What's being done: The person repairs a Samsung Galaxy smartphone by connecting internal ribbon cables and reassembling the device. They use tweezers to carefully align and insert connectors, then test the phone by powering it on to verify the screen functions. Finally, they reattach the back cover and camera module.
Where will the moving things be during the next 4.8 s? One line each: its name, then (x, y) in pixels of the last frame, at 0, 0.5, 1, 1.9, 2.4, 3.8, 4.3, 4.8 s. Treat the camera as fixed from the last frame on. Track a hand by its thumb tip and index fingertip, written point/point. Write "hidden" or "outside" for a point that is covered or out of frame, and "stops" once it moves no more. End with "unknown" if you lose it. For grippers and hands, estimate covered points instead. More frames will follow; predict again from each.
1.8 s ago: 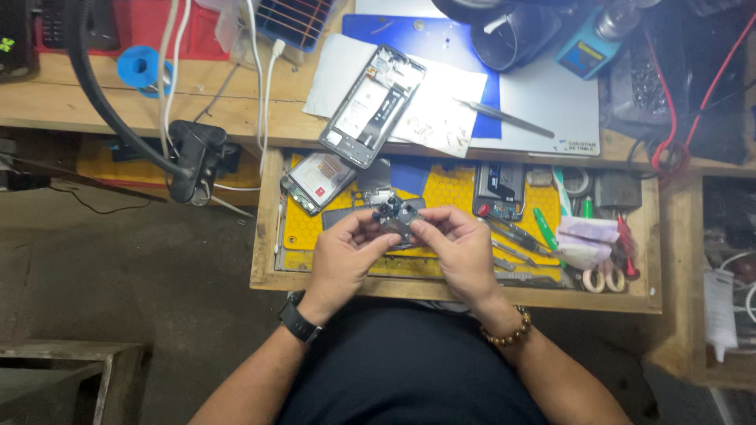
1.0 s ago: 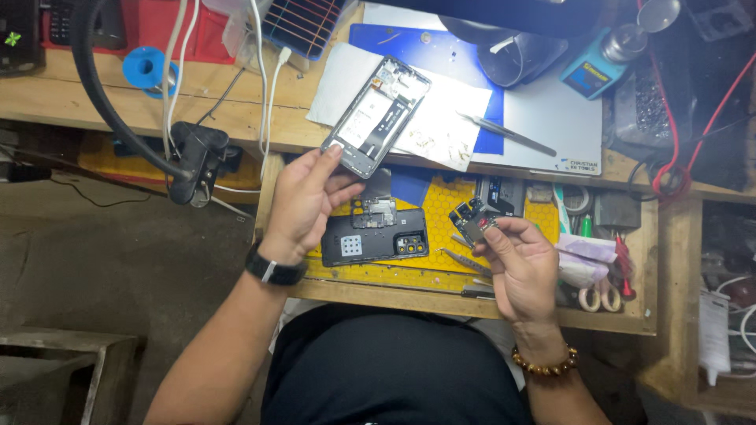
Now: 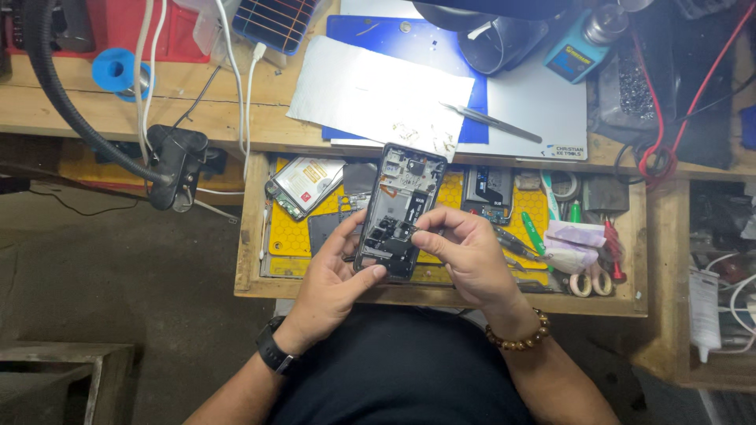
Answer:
Samsung smartphone body: (399, 213) (391, 232) (394, 244) (391, 246) (391, 255) (390, 265) stops
phone motherboard with cameras: (395, 234) (411, 240) (423, 191) (404, 209) (401, 220) (398, 229) stops
left hand: (379, 269)/(366, 211) (387, 246)/(392, 215) (388, 258)/(395, 229) (390, 260)/(394, 219) (383, 245)/(390, 217) (371, 233)/(387, 208) stops
right hand: (420, 238)/(416, 230) (441, 239)/(441, 236) (451, 193)/(450, 187) (430, 211)/(431, 202) (426, 218)/(428, 209) (422, 221)/(422, 212) (423, 215)/(420, 207) (421, 214)/(418, 213)

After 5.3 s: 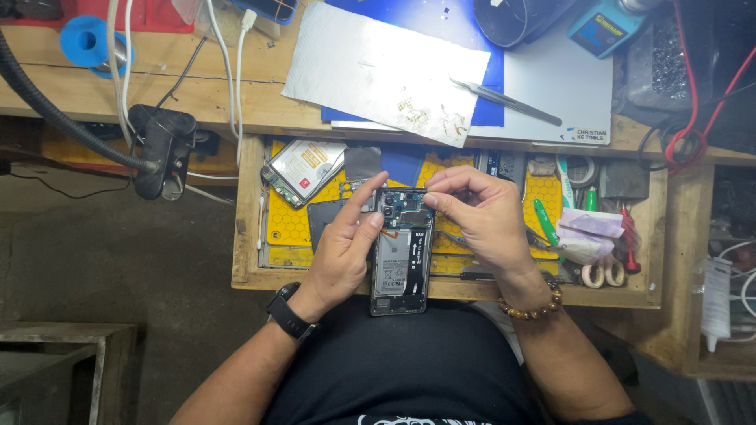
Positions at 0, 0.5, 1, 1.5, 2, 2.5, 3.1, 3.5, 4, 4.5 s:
Samsung smartphone body: (402, 251) (403, 252) (405, 251) (408, 248) (408, 247) (412, 247) (416, 246) stops
phone motherboard with cameras: (406, 210) (408, 211) (409, 211) (412, 208) (414, 209) (417, 209) (422, 207) stops
left hand: (379, 217)/(384, 176) (380, 215)/(389, 182) (407, 198)/(403, 191) (414, 199)/(409, 195) (417, 199)/(412, 198) (422, 211)/(415, 205) (400, 208)/(415, 201) (417, 231)/(413, 193) (409, 221)/(412, 192) (402, 223)/(412, 193)

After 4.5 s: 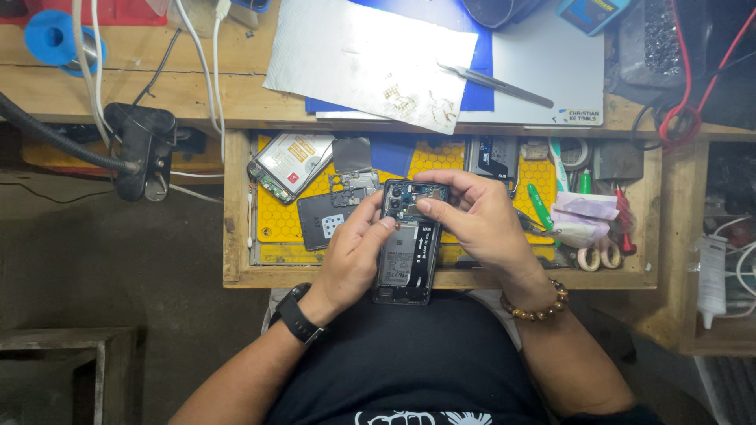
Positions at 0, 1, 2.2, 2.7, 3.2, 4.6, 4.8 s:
left hand: (390, 221)/(400, 190) (417, 218)/(403, 197) (399, 220)/(403, 193) (400, 221)/(402, 193) (402, 224)/(401, 196) (399, 218)/(398, 205) (399, 216)/(398, 202)
right hand: (422, 205)/(416, 179) (429, 217)/(431, 186) (432, 220)/(433, 187) (413, 219)/(424, 187) (415, 220)/(422, 187) (429, 227)/(426, 188) (433, 226)/(428, 195)

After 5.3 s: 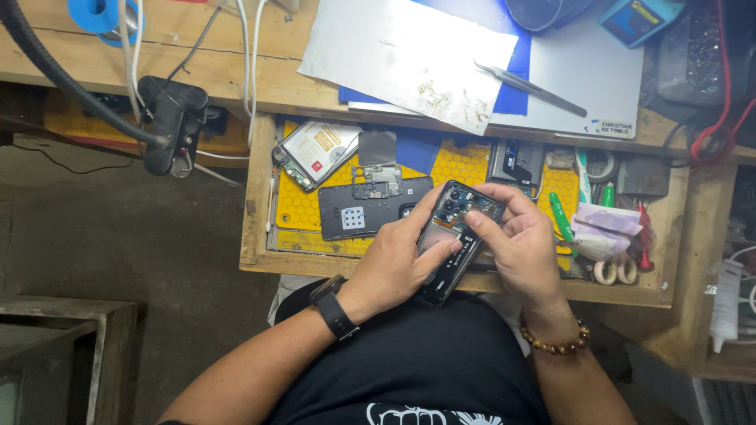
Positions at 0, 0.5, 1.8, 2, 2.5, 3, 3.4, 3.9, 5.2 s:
Samsung smartphone body: (451, 243) (455, 237) (438, 216) (432, 214) (430, 213) (424, 205) (417, 202) (373, 159) (360, 134)
phone motherboard with cameras: (468, 209) (475, 201) (466, 195) (466, 194) (465, 192) (460, 187) (446, 179) hidden hidden
left hand: (457, 245)/(446, 181) (468, 270)/(438, 184) (450, 257)/(427, 181) (446, 250)/(418, 183) (442, 248)/(438, 179) (437, 247)/(458, 199) (431, 245)/(433, 189) (335, 154)/(384, 137) (314, 131)/(383, 104)
right hand: (474, 216)/(476, 188) (477, 209)/(476, 190) (482, 201)/(474, 189) (487, 202)/(477, 190) (484, 201)/(477, 187) (480, 200)/(469, 184) (534, 210)/(506, 191) (462, 241)/(466, 218) (438, 256)/(446, 248)

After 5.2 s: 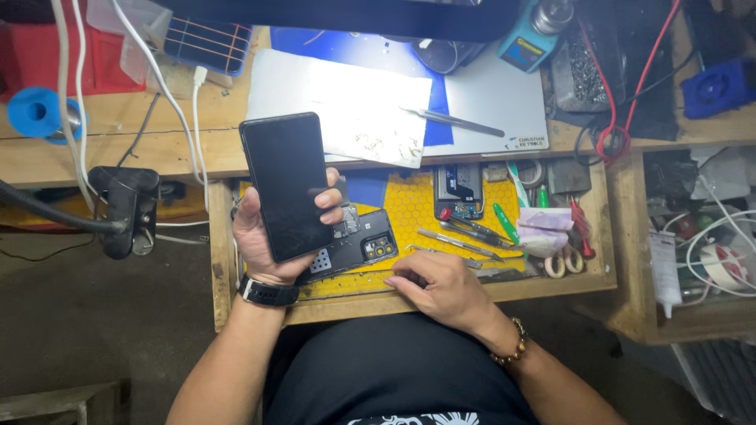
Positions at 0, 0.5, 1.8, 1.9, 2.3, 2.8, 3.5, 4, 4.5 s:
Samsung smartphone body: (288, 187) (288, 187) (319, 188) (323, 187) (330, 184) (296, 172) (231, 159) (272, 161) (325, 168)
black phone back cover: (348, 247) (348, 247) (348, 247) (348, 247) (348, 247) (348, 247) (348, 247) (328, 268) (338, 260)
motherboard shield with black flap: (345, 220) (345, 220) (345, 220) (345, 220) (345, 220) (345, 220) (332, 220) (315, 244) (321, 243)
left hand: (242, 193)/(306, 156) (241, 194)/(304, 161) (275, 195)/(310, 158) (293, 196)/(309, 159) (318, 186)/(316, 163) (275, 156)/(287, 141) (205, 141)/(214, 133) (256, 142)/(264, 134) (315, 156)/(318, 147)
right hand: (391, 282)/(397, 273) (389, 280)/(396, 273) (353, 229)/(344, 213) (355, 228)/(348, 214) (353, 219)/(344, 204) (347, 223)/(343, 199) (337, 232)/(329, 193) (337, 257)/(319, 228) (360, 203)/(364, 171)

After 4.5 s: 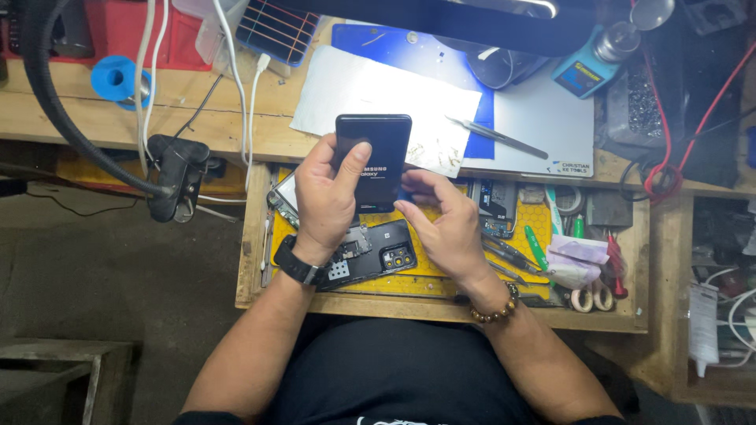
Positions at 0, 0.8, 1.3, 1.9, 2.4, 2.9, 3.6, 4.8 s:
Samsung smartphone body: (371, 163) (396, 166) (395, 162) (392, 167) (392, 169) (389, 170) (387, 169) (380, 152)
left hand: (365, 150)/(368, 141) (388, 149)/(382, 129) (386, 143)/(381, 108) (380, 158)/(372, 105) (385, 169)/(368, 102) (382, 174)/(356, 107) (382, 175)/(353, 108) (363, 157)/(358, 129)
right hand: (399, 201)/(408, 171) (410, 196)/(413, 184) (413, 196)/(415, 182) (411, 200)/(415, 182) (409, 203)/(414, 183) (409, 200)/(414, 180) (419, 224)/(425, 196) (405, 192)/(421, 175)

